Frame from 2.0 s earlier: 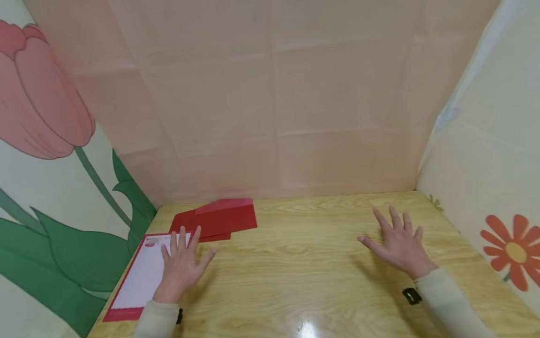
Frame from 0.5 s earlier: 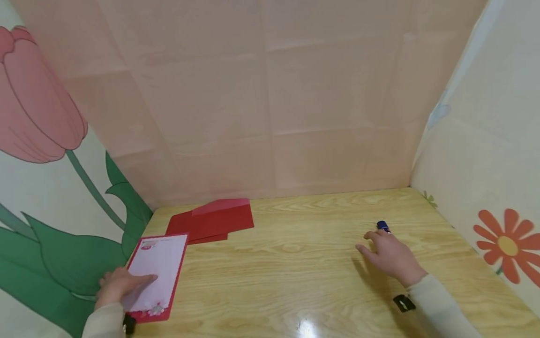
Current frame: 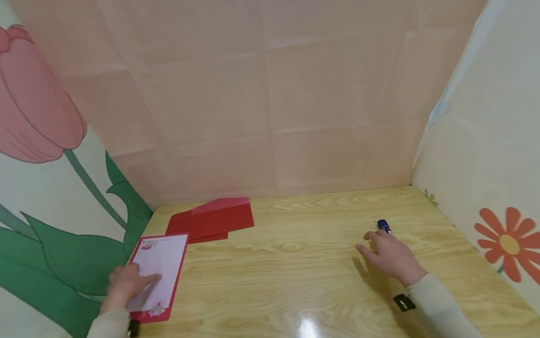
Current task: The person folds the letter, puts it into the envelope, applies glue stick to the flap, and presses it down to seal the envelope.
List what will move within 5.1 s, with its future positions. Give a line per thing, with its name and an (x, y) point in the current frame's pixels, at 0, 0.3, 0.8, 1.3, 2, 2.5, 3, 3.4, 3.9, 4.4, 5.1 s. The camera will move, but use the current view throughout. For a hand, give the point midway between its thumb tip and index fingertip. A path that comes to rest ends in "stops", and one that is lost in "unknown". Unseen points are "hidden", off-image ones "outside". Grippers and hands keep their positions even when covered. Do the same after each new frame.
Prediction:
white letter sheet with red floral border: (152, 274) (152, 274) (152, 274) (153, 274) (158, 271) (158, 271) (159, 271) (159, 272) (159, 272) (160, 270) (165, 262)
right hand: (371, 244) (368, 244) (367, 244) (364, 248) (365, 250) (363, 251) (363, 252) (360, 252) stops

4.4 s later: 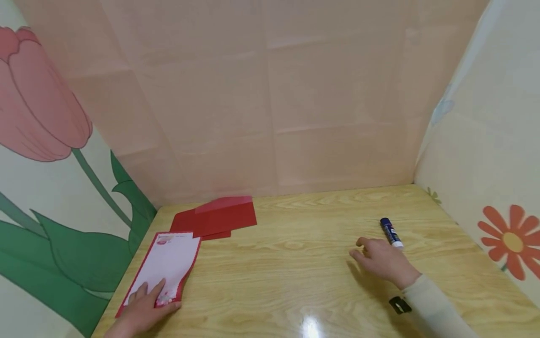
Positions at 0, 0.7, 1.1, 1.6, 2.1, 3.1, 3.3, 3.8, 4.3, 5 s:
white letter sheet with red floral border: (165, 268) (170, 260) (166, 256) (176, 257) (247, 258) (293, 252) (292, 254) (290, 257) (288, 269) (295, 264)
left hand: (181, 294) (163, 286) (156, 270) (179, 268) (254, 270) (264, 244) (268, 246) (264, 245) (265, 242) (273, 252)
right hand: (363, 250) (359, 251) (348, 251) (332, 258) (313, 258) (325, 239) (325, 239) (324, 241) (325, 246) (328, 232)

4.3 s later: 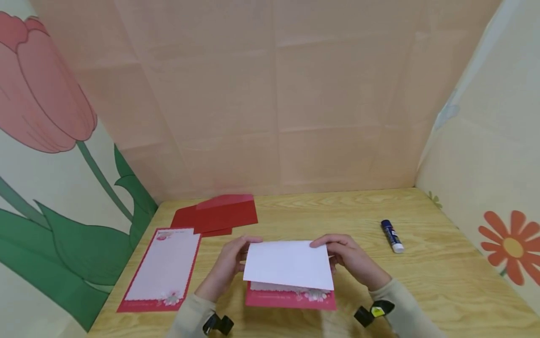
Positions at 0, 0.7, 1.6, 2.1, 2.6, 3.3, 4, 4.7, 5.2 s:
white letter sheet with red floral border: (289, 268) (296, 262) (294, 270) (296, 280) (295, 283) (292, 281) (292, 281) (291, 284) (294, 302)
left hand: (267, 240) (275, 250) (282, 260) (287, 260) (287, 255) (284, 253) (279, 249) (277, 248) (296, 259)
right hand: (327, 245) (330, 232) (323, 242) (316, 244) (314, 245) (318, 242) (318, 243) (317, 245) (301, 258)

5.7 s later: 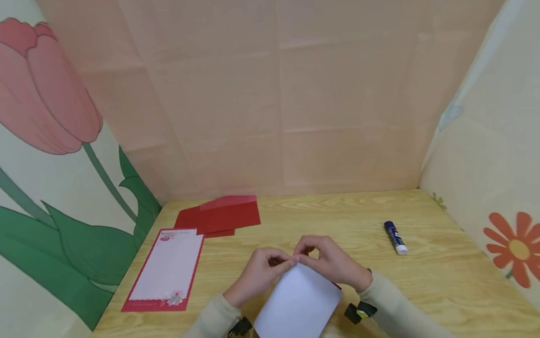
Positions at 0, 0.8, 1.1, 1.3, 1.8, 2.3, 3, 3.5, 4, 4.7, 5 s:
white letter sheet with red floral border: (298, 302) (309, 270) (309, 258) (316, 249) (303, 269) (294, 282) (302, 265) (301, 268) (297, 259) (291, 242) (287, 249)
left hand: (307, 262) (293, 260) (281, 253) (271, 246) (287, 247) (296, 257) (287, 252) (285, 251) (279, 246) stops
right hand: (304, 259) (329, 227) (336, 219) (344, 213) (328, 231) (312, 247) (327, 234) (327, 239) (326, 240) (322, 247) (315, 264)

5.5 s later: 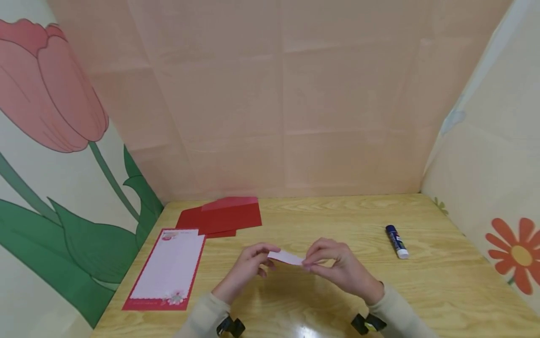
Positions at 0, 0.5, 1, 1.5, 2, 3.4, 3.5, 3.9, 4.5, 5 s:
white letter sheet with red floral border: (287, 257) (291, 243) (290, 233) (294, 238) (293, 240) (296, 237) stops
right hand: (315, 269) (323, 257) (324, 249) (325, 248) (326, 244) stops

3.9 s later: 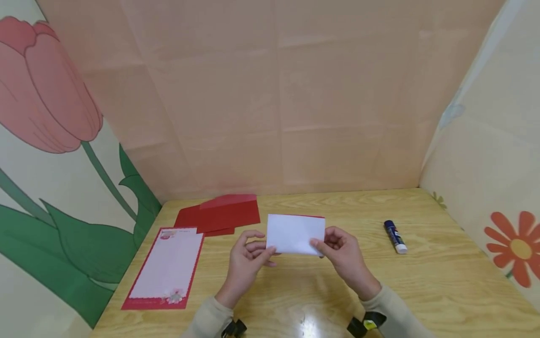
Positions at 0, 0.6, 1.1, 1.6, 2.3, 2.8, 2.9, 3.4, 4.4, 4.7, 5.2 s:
left hand: (280, 244) (280, 250) (278, 248) (281, 246) (282, 246) (280, 247) (280, 247) (279, 247) (290, 244) (294, 242) (299, 249)
right hand: (325, 240) (326, 240) (326, 239) (330, 237) (330, 240) (327, 241) (328, 240) (328, 239) (318, 240) (305, 249) (304, 251)

